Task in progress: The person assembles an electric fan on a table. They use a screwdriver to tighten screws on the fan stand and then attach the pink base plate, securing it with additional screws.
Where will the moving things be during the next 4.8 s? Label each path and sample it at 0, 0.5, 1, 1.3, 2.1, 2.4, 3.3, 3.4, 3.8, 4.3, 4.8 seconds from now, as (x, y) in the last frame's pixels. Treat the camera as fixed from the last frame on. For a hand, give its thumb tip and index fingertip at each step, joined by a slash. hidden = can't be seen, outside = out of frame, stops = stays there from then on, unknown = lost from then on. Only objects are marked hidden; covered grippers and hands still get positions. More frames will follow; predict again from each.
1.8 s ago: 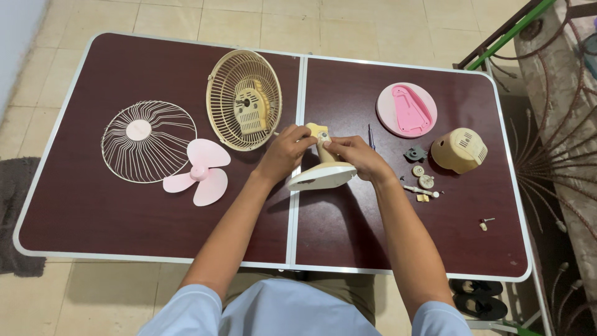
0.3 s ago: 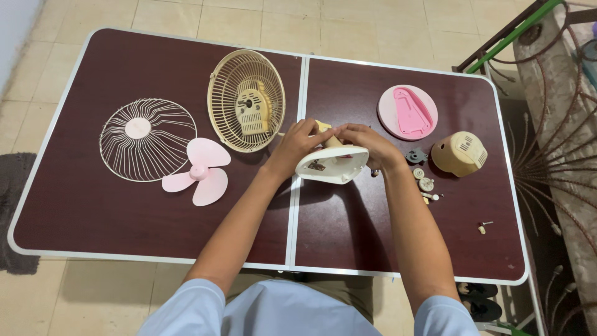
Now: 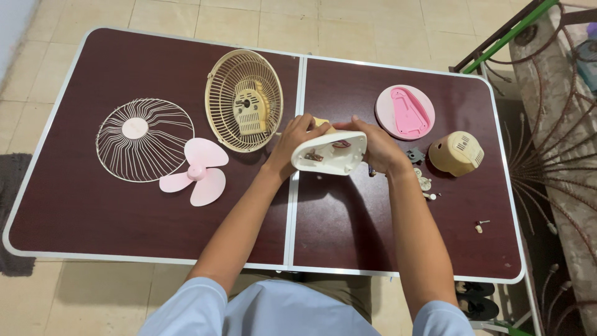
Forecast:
cream fan stand: (328, 149) (330, 140) (330, 139) (332, 142) (329, 148) (328, 160) (327, 173) (327, 173) (326, 172) stops
left hand: (321, 145)/(329, 125) (321, 140)/(327, 120) (318, 141)/(323, 121) (316, 138)/(322, 120) (316, 137)/(322, 122) (316, 144)/(326, 133) (304, 147)/(321, 131) (307, 148)/(320, 135) (303, 150)/(319, 133) (299, 149)/(317, 132) (307, 159)/(306, 143)
right hand: (356, 120)/(335, 130) (347, 140)/(358, 128) (346, 141)/(346, 135) (349, 140)/(351, 135) (357, 159)/(355, 146) (363, 137)/(362, 128) (325, 173)/(321, 150) (325, 172)/(321, 150) (324, 170)/(316, 150) (323, 170)/(319, 150) (326, 164)/(316, 151)

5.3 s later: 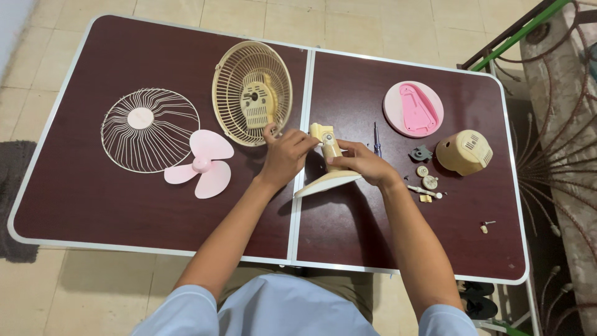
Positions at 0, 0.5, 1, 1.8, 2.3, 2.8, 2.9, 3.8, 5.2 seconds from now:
right hand: (329, 161)/(322, 146) (326, 158)/(320, 138) (326, 160)/(321, 140) (328, 160)/(323, 139) (329, 154)/(324, 136) (327, 160)/(323, 140) (326, 160)/(322, 137) (324, 156)/(321, 131) (325, 151)/(318, 143)

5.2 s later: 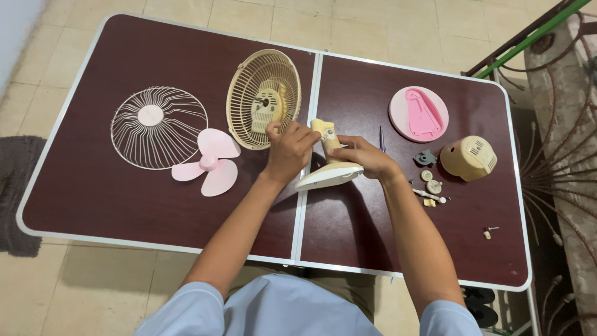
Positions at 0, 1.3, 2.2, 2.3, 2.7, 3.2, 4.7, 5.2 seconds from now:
cream fan stand: (330, 161) (329, 160) (325, 160) (328, 159) (335, 153) (334, 153) (333, 142) (332, 141)
left hand: (314, 139)/(319, 137) (313, 145)/(318, 136) (311, 138)/(317, 132) (305, 137)/(313, 127) (339, 163)/(325, 144) (338, 157)/(331, 144) (314, 130)/(328, 135) (322, 140)/(328, 133)
right hand: (330, 152)/(323, 145) (327, 150)/(319, 143) (326, 146)/(318, 145) (330, 142)/(323, 137) (340, 133)/(338, 123) (361, 115)/(338, 124) (406, 138)/(408, 139) (412, 132)/(414, 130)

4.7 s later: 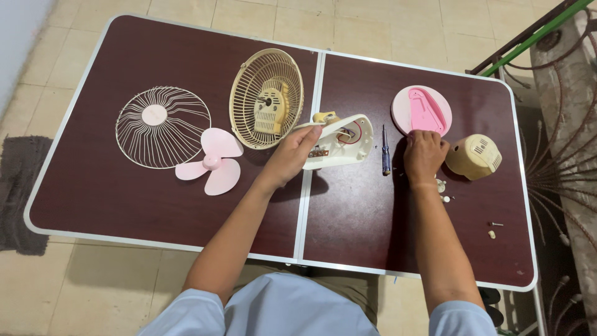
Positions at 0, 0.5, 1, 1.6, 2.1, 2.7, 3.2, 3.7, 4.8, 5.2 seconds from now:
pink base plate: (422, 112) (420, 109) (435, 115) (407, 122) (351, 140) (345, 136) stops
left hand: (318, 128)/(332, 133) (325, 137)/(331, 130) (325, 141)/(331, 129) (318, 125)/(332, 114) (307, 121)/(327, 121) (332, 146)/(326, 123) (331, 144)/(324, 128) (331, 147)/(321, 122) stops
right hand: (409, 136)/(412, 137) (415, 129)/(418, 128) (467, 106)/(470, 106) (434, 101)/(448, 96) (370, 116)/(388, 106) (365, 113)/(383, 99) (376, 101)/(371, 104) (368, 112)/(368, 110) (410, 176)/(418, 168) (416, 173)/(419, 172)

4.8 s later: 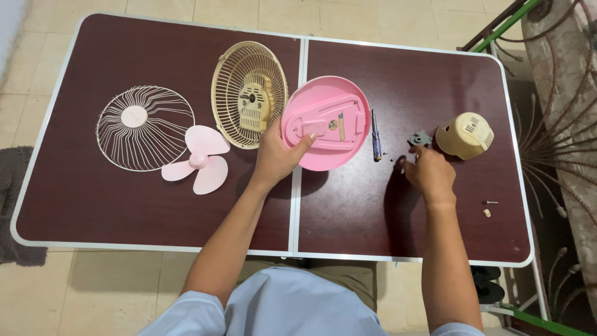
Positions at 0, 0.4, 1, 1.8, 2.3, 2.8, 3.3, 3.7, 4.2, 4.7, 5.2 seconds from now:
blue-handled screwdriver: (376, 138) (376, 138) (376, 138) (376, 138) (376, 138) (376, 135) (375, 133) (394, 111) (342, 138) stops
small dark screw: (409, 161) (410, 160) (337, 136) (302, 131) (299, 131) (298, 129) (305, 129) stops
right hand: (403, 162)/(412, 152) (410, 158)/(412, 156) (340, 142)/(336, 136) (304, 137)/(309, 130) (305, 136)/(307, 128) (372, 121)/(376, 117) (373, 144)/(382, 138) (398, 124)/(403, 117) (362, 147)/(359, 138) stops

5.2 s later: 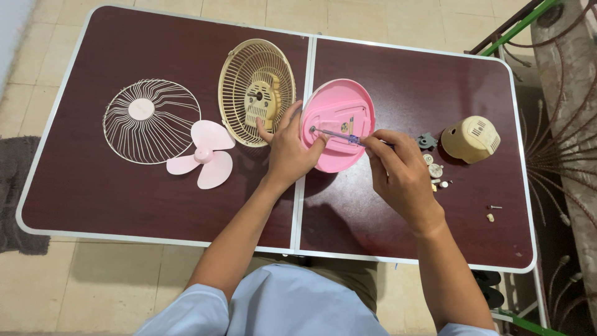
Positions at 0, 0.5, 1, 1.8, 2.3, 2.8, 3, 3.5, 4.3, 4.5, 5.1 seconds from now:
blue-handled screwdriver: (349, 138) (348, 141) (350, 141) (348, 142) (349, 142) (349, 142) (348, 146) (349, 148) stops
left hand: (327, 138)/(311, 111) (326, 140)/(310, 112) (327, 141)/(312, 119) stops
right hand: (370, 150)/(365, 141) (366, 152)/(359, 140) (359, 151)/(368, 140) (360, 152)/(363, 140) (359, 152)/(366, 141) (361, 151)/(363, 139) (356, 153)/(361, 147) (354, 159)/(362, 148) (347, 154)/(365, 149) (360, 155)/(363, 147) (353, 154)/(360, 148)

